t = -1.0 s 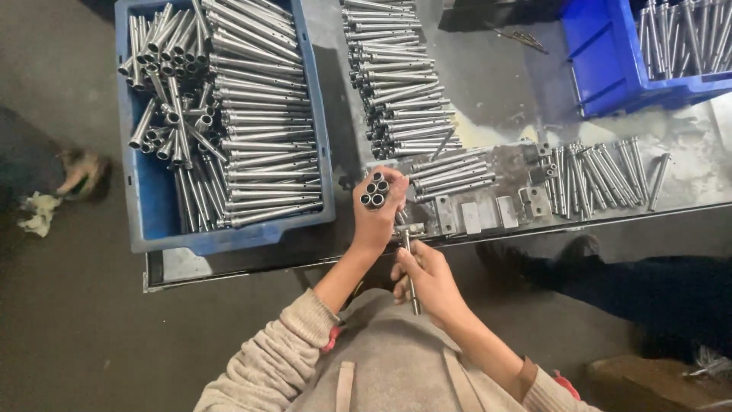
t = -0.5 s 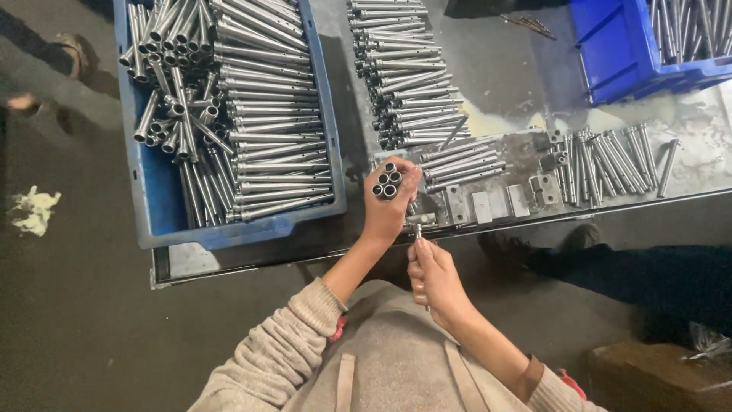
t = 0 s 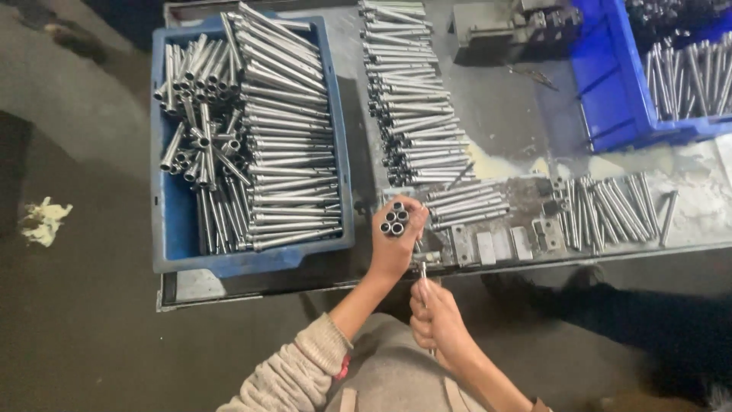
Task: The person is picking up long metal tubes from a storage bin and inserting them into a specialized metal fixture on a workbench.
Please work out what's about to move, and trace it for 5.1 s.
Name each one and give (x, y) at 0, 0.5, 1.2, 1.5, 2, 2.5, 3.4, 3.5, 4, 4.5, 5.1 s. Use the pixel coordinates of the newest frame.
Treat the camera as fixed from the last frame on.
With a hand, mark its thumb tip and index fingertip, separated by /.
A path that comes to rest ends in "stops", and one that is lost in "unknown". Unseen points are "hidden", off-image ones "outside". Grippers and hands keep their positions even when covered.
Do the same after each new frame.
bunch of steel tubes: (396, 220) (398, 222) (404, 218) (405, 222) (415, 232) (418, 232) (416, 221) (416, 222) (416, 227) (406, 227) (409, 216)
steel tube: (428, 308) (428, 308) (425, 304) (497, 251) (595, 213) hidden hidden hidden hidden hidden hidden
steel tube: hidden hidden hidden hidden hidden (458, 222) (495, 245) (489, 263) (606, 200) (585, 228) (585, 228)
steel tube: hidden hidden hidden hidden hidden hidden hidden hidden hidden (471, 233) (405, 308)
left hand: (425, 209)/(423, 220) (427, 210)/(424, 218) (434, 206)/(428, 220) (435, 207)/(433, 216) (442, 214)/(443, 226) (453, 219)/(456, 213) (438, 214)/(443, 203) (437, 212)/(444, 204) (429, 216)/(432, 196) (423, 214)/(442, 204) (425, 206)/(436, 189)
right hand: (422, 276)/(423, 302) (426, 275)/(419, 302) (435, 308)/(417, 304) (482, 258)/(481, 253) (594, 216)/(591, 209) (455, 226)/(449, 227) (485, 249)/(484, 243) (480, 266)/(483, 263) (601, 200)/(627, 179) (470, 240)/(456, 251) (405, 311)/(403, 325)

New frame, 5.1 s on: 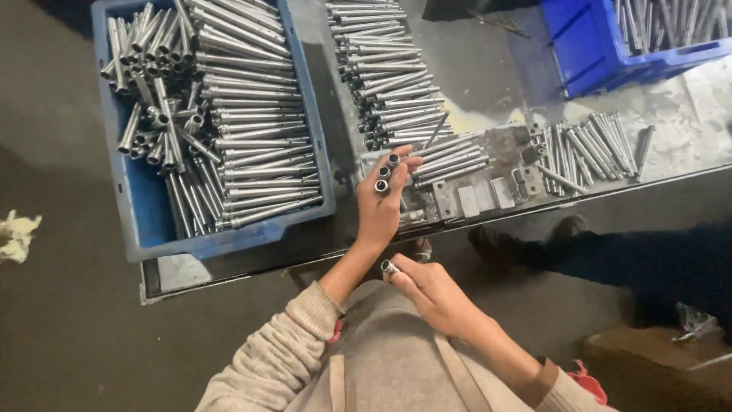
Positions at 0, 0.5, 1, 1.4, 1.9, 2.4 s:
bunch of steel tubes: (387, 175) (400, 171) (389, 173) (393, 169) (402, 189) (399, 186)
steel tube: (392, 269) (468, 208) (471, 216) (511, 240) (481, 201) hidden
steel tube: hidden hidden hidden hidden (425, 185) (411, 262)
left hand: (401, 163)/(411, 145) (414, 166)/(420, 155) (397, 167)/(404, 160) (406, 163)/(411, 158) (414, 177)/(431, 165) (391, 175)/(426, 162)
right hand: (392, 272)/(391, 287) (457, 211)/(459, 208) (460, 217)/(463, 214) (483, 248)/(481, 246) (462, 188)/(455, 174) (404, 228)/(401, 254)

